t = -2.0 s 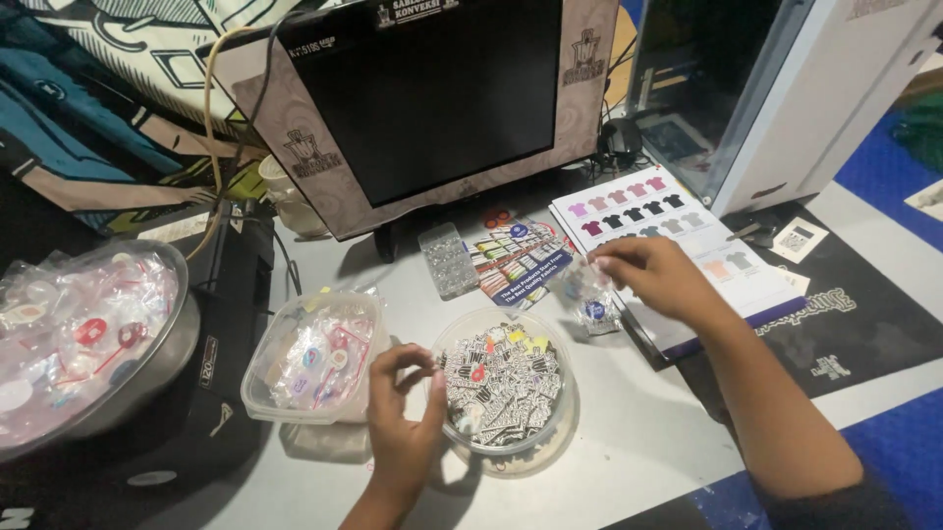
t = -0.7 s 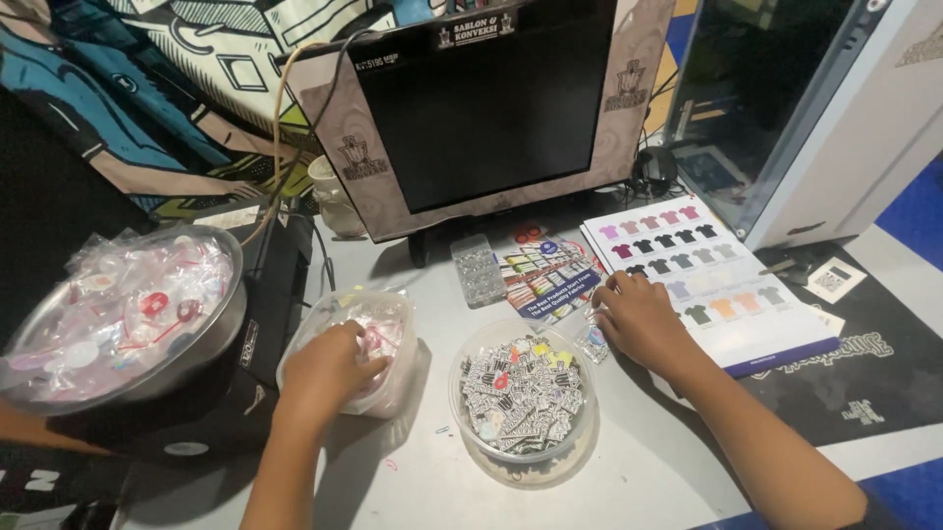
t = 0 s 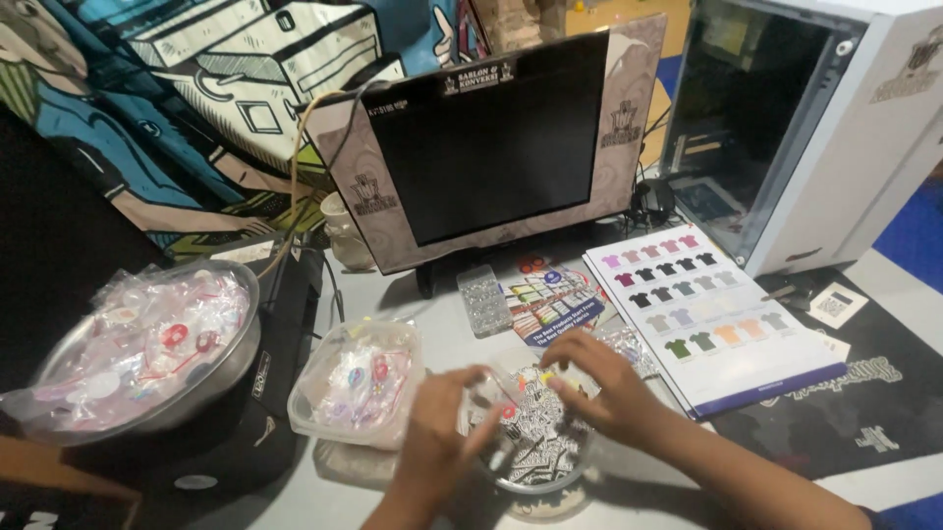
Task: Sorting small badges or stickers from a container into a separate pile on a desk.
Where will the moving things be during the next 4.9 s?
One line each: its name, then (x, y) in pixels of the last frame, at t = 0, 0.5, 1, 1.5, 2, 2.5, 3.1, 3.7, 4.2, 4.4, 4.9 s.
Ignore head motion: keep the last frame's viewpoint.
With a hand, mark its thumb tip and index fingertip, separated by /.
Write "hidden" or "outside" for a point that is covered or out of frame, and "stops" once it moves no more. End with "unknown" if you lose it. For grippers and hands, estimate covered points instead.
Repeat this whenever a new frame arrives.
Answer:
small clear zip bag with red seal: (497, 392) (507, 409) (510, 413) (510, 416) (507, 420) (498, 410) (500, 412) (506, 414) stops
black-and-white printed sticker: hidden hidden hidden hidden hidden hidden hidden (544, 380) (542, 400) (541, 406) (533, 393)
left hand: (500, 410)/(483, 375) (519, 427)/(511, 392) (531, 430)/(510, 389) (532, 434)/(515, 395) (536, 436)/(514, 398) (520, 421)/(505, 386) (523, 422)/(506, 387) (528, 428)/(514, 388) (532, 434)/(519, 386) (534, 436)/(522, 391) (534, 434)/(516, 386)
right hand: (550, 381)/(540, 372) (529, 409)/(534, 410) (530, 420)/(543, 419) (529, 436)/(516, 425) (534, 438)/(523, 429) (548, 414)/(543, 386) (549, 408)/(559, 391) (552, 378)/(544, 383) (547, 396)/(537, 388) (547, 402)/(534, 395) (531, 395)/(529, 377)

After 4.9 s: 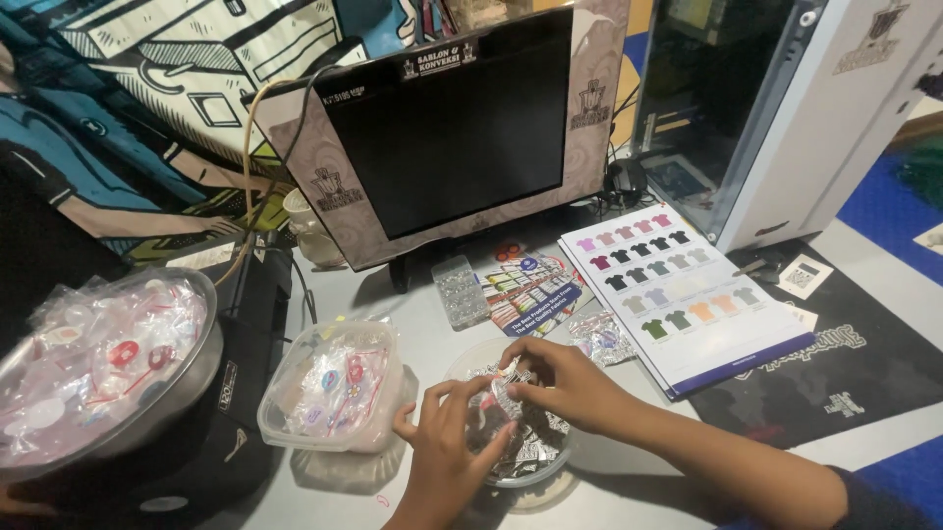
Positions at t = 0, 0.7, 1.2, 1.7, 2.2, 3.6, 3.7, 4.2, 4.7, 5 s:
small clear zip bag with red seal: (491, 411) (494, 420) (498, 426) (504, 429) (504, 421) (485, 410) (484, 410) (492, 414) (496, 414) (501, 417)
left hand: (512, 429)/(491, 383) (517, 432)/(498, 394) (517, 434)/(500, 400) (526, 435)/(507, 400) (522, 432)/(502, 395) (506, 421)/(484, 382) (506, 420)/(484, 381) (513, 426)/(494, 385) (515, 429)/(495, 386) (522, 432)/(501, 392)
right hand: (507, 391)/(504, 371) (505, 406)/(493, 391) (501, 421)/(505, 409) (510, 420)/(522, 414) (518, 405)/(510, 401) (524, 373)/(519, 369) (525, 367)/(517, 366) (522, 384)/(516, 374) (518, 397)/(519, 378) (518, 401)/(507, 379)

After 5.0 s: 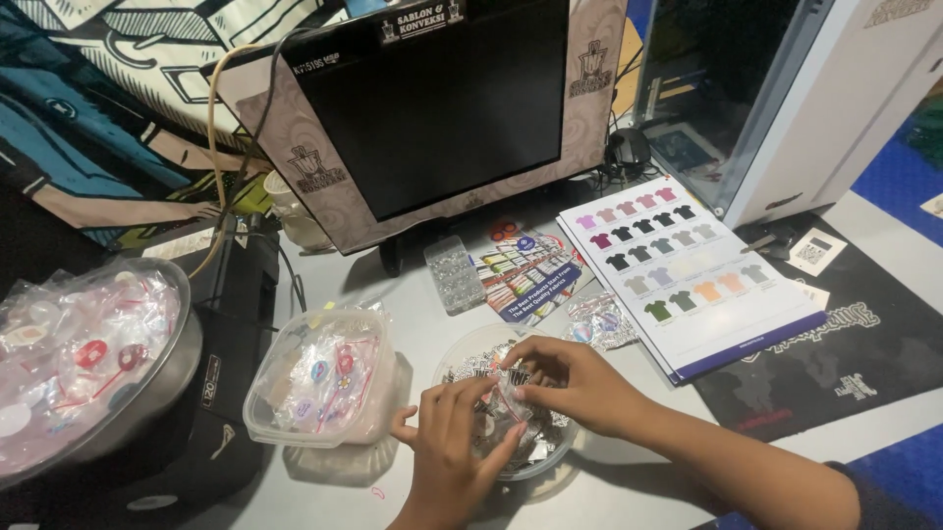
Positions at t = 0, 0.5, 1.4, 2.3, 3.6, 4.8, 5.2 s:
small clear zip bag with red seal: (497, 411) (501, 418) (494, 405) (483, 416) (474, 401) (489, 405) (491, 413)
black-and-white printed sticker: (511, 384) (504, 405) hidden hidden hidden hidden hidden
black-and-white printed sticker: hidden hidden hidden hidden (499, 373) (500, 389) (496, 399)
left hand: (519, 426)/(496, 385) (522, 427)/(499, 389) (522, 414)/(496, 373) (510, 422)/(484, 384) (496, 412)/(472, 374) (508, 419)/(486, 371) (515, 424)/(491, 381)
right hand: (515, 394)/(503, 371) (506, 403)/(518, 404) (502, 386)/(504, 392) (496, 403)/(495, 407) (504, 367)/(507, 366) (497, 387)/(518, 390) (495, 399)/(506, 401)

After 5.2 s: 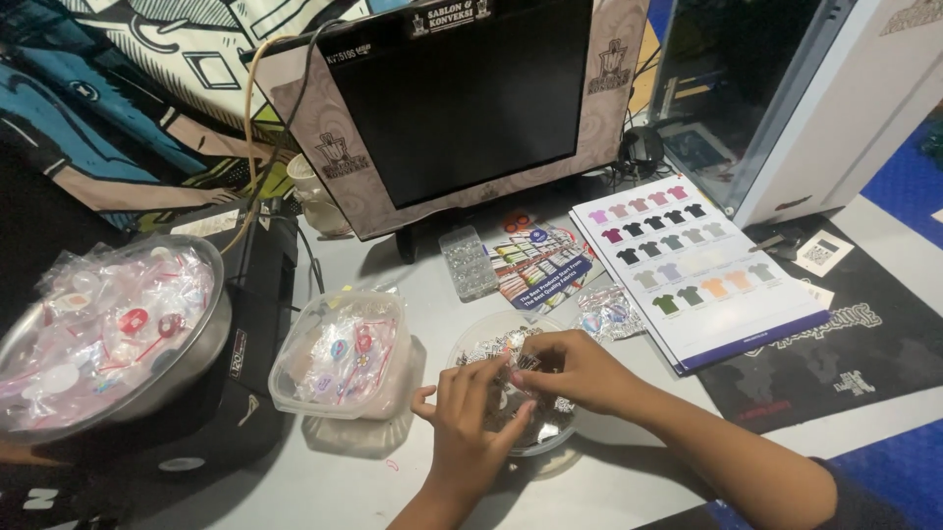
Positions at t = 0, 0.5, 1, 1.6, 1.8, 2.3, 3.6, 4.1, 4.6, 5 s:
small clear zip bag with red seal: (507, 392) (510, 391) (511, 381) (517, 382) (517, 379) (519, 376) (517, 368) (520, 371) (518, 369) (521, 382)
left hand: (530, 402)/(509, 361) (533, 403)/(509, 360) (492, 376)/(495, 370) (502, 379)/(503, 370) (505, 384)/(504, 372) (508, 384)/(504, 365) (506, 380)/(497, 361) (509, 384)/(500, 361) (499, 383)/(490, 361) (502, 379)/(498, 372)
right hand: (511, 378)/(521, 381) (514, 381)/(525, 384) (520, 374)/(528, 372) (527, 372)/(536, 374) (523, 373)/(535, 374) (530, 374)/(537, 373) (531, 366)/(532, 371) (541, 372)/(545, 374) (531, 366)/(534, 370) (538, 376)/(536, 374)

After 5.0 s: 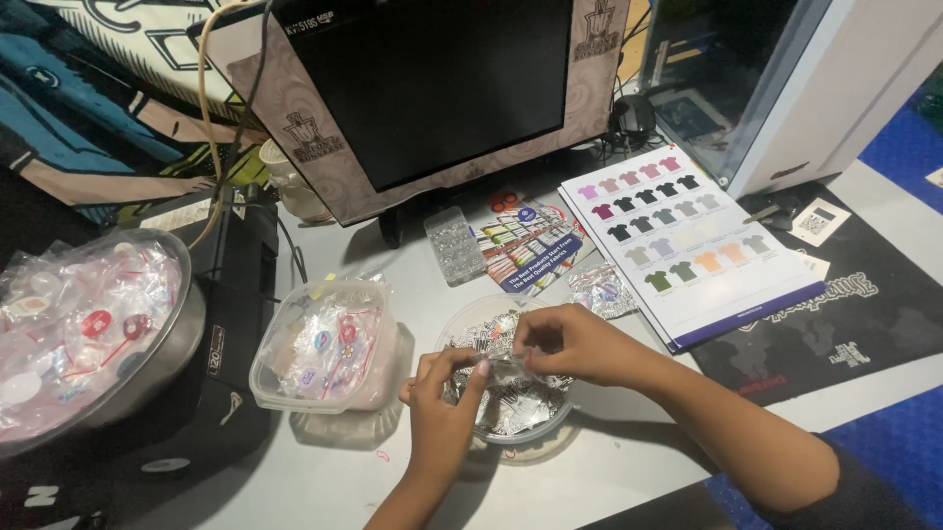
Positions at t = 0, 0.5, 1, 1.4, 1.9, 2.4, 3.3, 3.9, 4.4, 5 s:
small clear zip bag with red seal: (505, 371) (503, 358) (504, 355) (587, 286) (587, 293) (589, 292) stops
small clear zip bag with light blue badge: hidden hidden hidden hidden hidden (315, 338) (416, 322) (489, 353) (483, 376) (474, 373)
left hand: (487, 368)/(483, 360) (481, 365)/(470, 351) (480, 365)/(471, 359) (463, 370)/(471, 365) (469, 392)/(477, 381) (321, 337)/(321, 325) (429, 335)/(420, 349) (502, 374)/(495, 383) (514, 397)/(498, 343) (501, 384)/(476, 351)
right hand: (524, 363)/(521, 361) (517, 345)/(511, 353) (521, 337)/(512, 334) (597, 250)/(589, 258) (600, 263)/(595, 238) (538, 313)/(538, 289) (520, 345)/(519, 318) (519, 351)/(518, 338) (521, 357)/(506, 350) (513, 374)/(502, 353)

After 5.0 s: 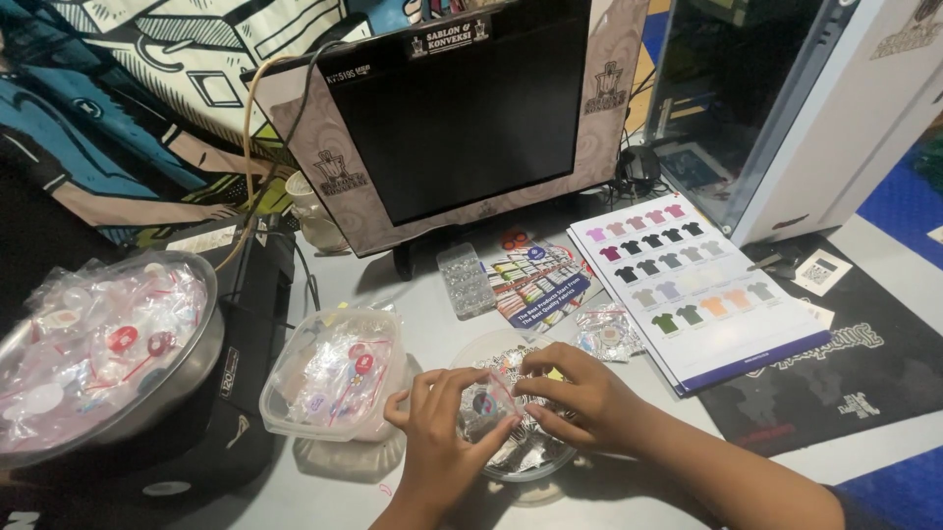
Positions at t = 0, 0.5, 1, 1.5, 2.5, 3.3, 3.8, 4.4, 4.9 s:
small clear zip bag with light blue badge: (489, 406) (495, 414) (507, 393) (499, 395) (488, 409) (501, 414) (506, 419) (515, 427) (509, 418)
black-and-white printed sticker: hidden hidden hidden hidden hidden (523, 389) (516, 397) (521, 413) (515, 406)
left hand: (514, 419)/(491, 384) (513, 421)/(494, 388) (492, 400)/(492, 397) (526, 422)/(485, 362) (512, 416)/(494, 385) (521, 423)/(502, 382) (530, 428)/(508, 389) (535, 429)/(513, 395) (529, 423)/(502, 384)
right hand: (529, 408)/(518, 387) (516, 413)/(504, 404) (528, 377)/(515, 385) (521, 387)/(517, 389) (536, 396)/(540, 372) (529, 389)/(518, 371) (521, 403)/(517, 379) (525, 411)/(534, 408) (524, 399)/(521, 409)

